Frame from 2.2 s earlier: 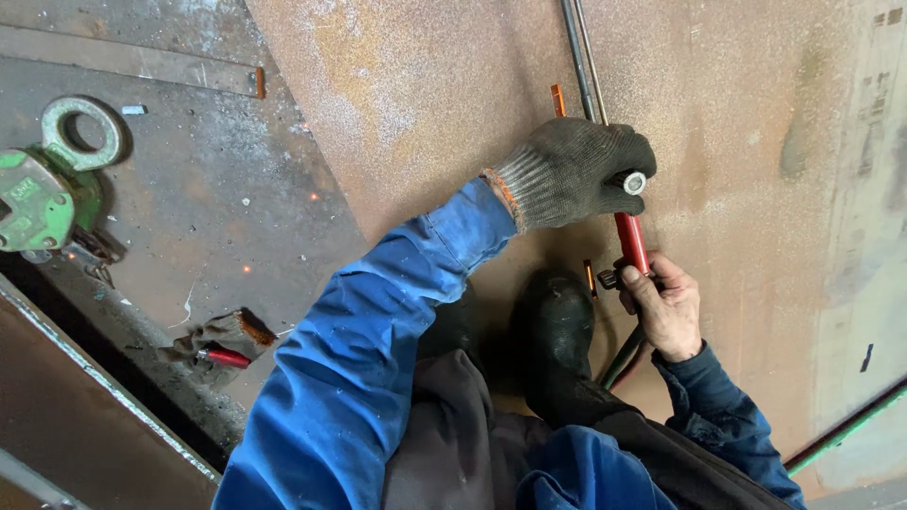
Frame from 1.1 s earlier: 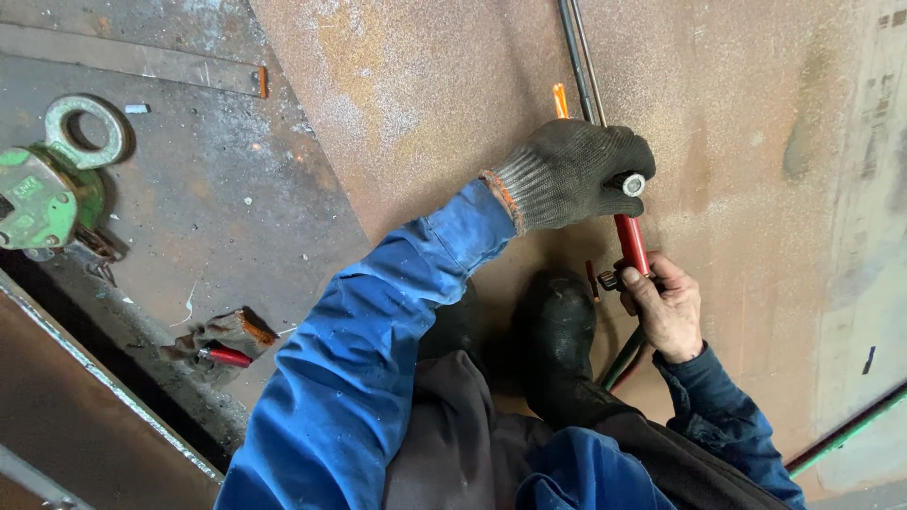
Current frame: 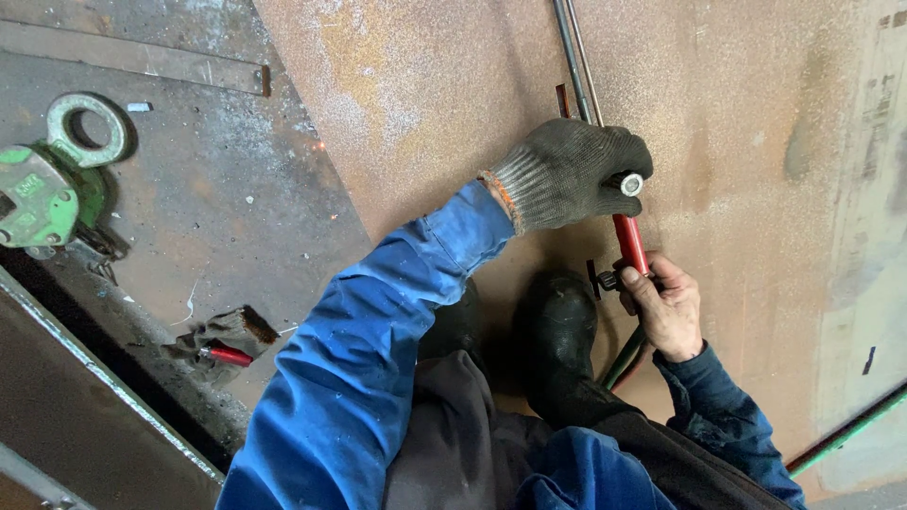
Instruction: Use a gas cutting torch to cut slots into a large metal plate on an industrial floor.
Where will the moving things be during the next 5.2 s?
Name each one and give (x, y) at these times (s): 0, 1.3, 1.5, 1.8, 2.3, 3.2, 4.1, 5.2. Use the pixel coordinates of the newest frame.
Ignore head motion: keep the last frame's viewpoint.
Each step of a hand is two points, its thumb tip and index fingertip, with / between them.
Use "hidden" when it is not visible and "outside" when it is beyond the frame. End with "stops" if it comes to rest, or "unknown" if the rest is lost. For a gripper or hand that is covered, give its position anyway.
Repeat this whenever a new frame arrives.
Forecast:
gas cutting torch with red handle: (626, 228) (683, 205) (686, 205) (689, 206) (692, 208) (700, 210) stops
left hand: (636, 206)/(639, 170) (703, 181)/(741, 139) (706, 179)/(743, 137) (708, 180)/(741, 139) (712, 185)/(738, 142) (721, 182)/(746, 141) stops
right hand: (627, 274)/(621, 268) (670, 256)/(661, 258) (672, 255)/(664, 259) (674, 255)/(668, 257) (679, 259)/(672, 259) (687, 265)/(680, 262) (691, 266)/(681, 267) (692, 265)/(684, 268)

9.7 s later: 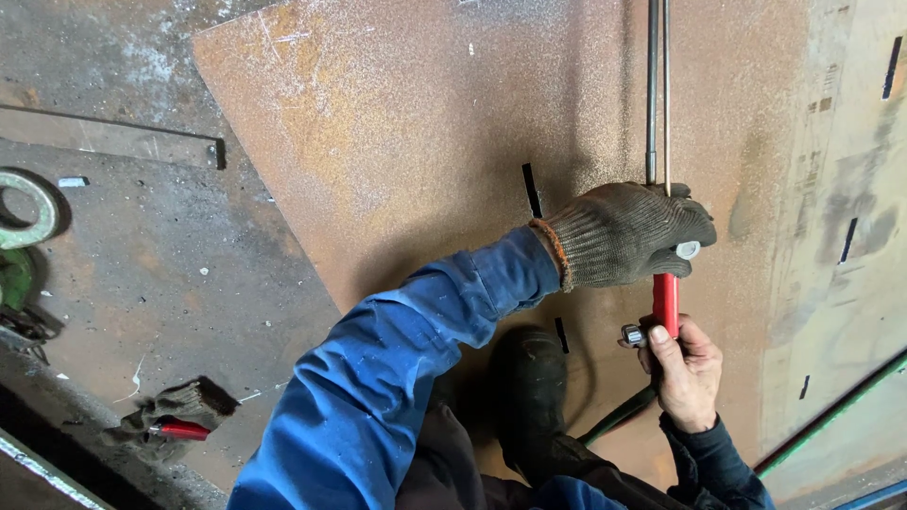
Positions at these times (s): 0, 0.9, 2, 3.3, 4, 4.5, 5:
gas cutting torch with red handle: (665, 286) (665, 286) (671, 292) (669, 291) (729, 315) (743, 312) (727, 297)
left hand: (683, 274)/(704, 239) (686, 273)/(695, 240) (687, 276)/(726, 230) (683, 274)/(717, 235) (680, 362)/(664, 320) (677, 398)/(678, 376) (687, 403)/(677, 361)
right hand: (658, 330)/(647, 327) (659, 330)/(647, 328) (664, 335)/(650, 332) (662, 336)/(649, 331) (716, 382)/(684, 360) (733, 389)/(683, 358) (708, 369)/(686, 345)

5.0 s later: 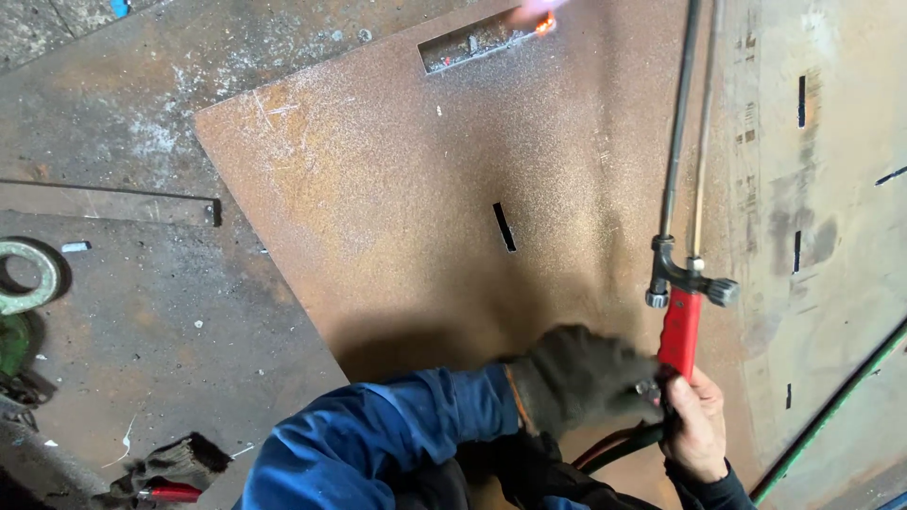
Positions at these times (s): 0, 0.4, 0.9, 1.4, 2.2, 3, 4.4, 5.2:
gas cutting torch with red handle: (683, 312) (649, 332) (644, 322) (648, 320) (649, 322) (650, 321) stops
left hand: (656, 413)/(644, 374) (676, 315)/(679, 239) (664, 296)/(674, 255) (664, 292)/(671, 258) (664, 292)/(670, 256) (664, 289)/(668, 255) (663, 289)/(672, 257) (661, 297)/(677, 273)
right hand: (679, 382)/(658, 362) (647, 367)/(632, 358) (645, 366)/(633, 359) (652, 366)/(638, 359) (654, 367)/(641, 360) (653, 367)/(642, 358) (657, 366)/(646, 358) (660, 365)/(650, 357)

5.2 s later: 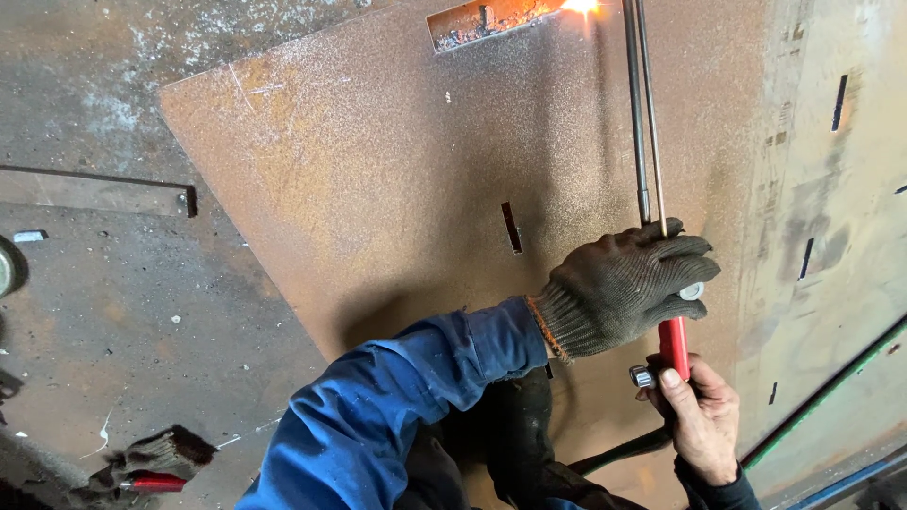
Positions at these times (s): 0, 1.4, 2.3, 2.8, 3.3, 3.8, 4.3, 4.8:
left hand: (685, 316)/(706, 293) (696, 314)/(709, 268) (696, 318)/(710, 276) (694, 319)/(710, 278) (697, 313)/(707, 273) (687, 316)/(695, 277) (682, 317)/(689, 279) (681, 320)/(685, 283)

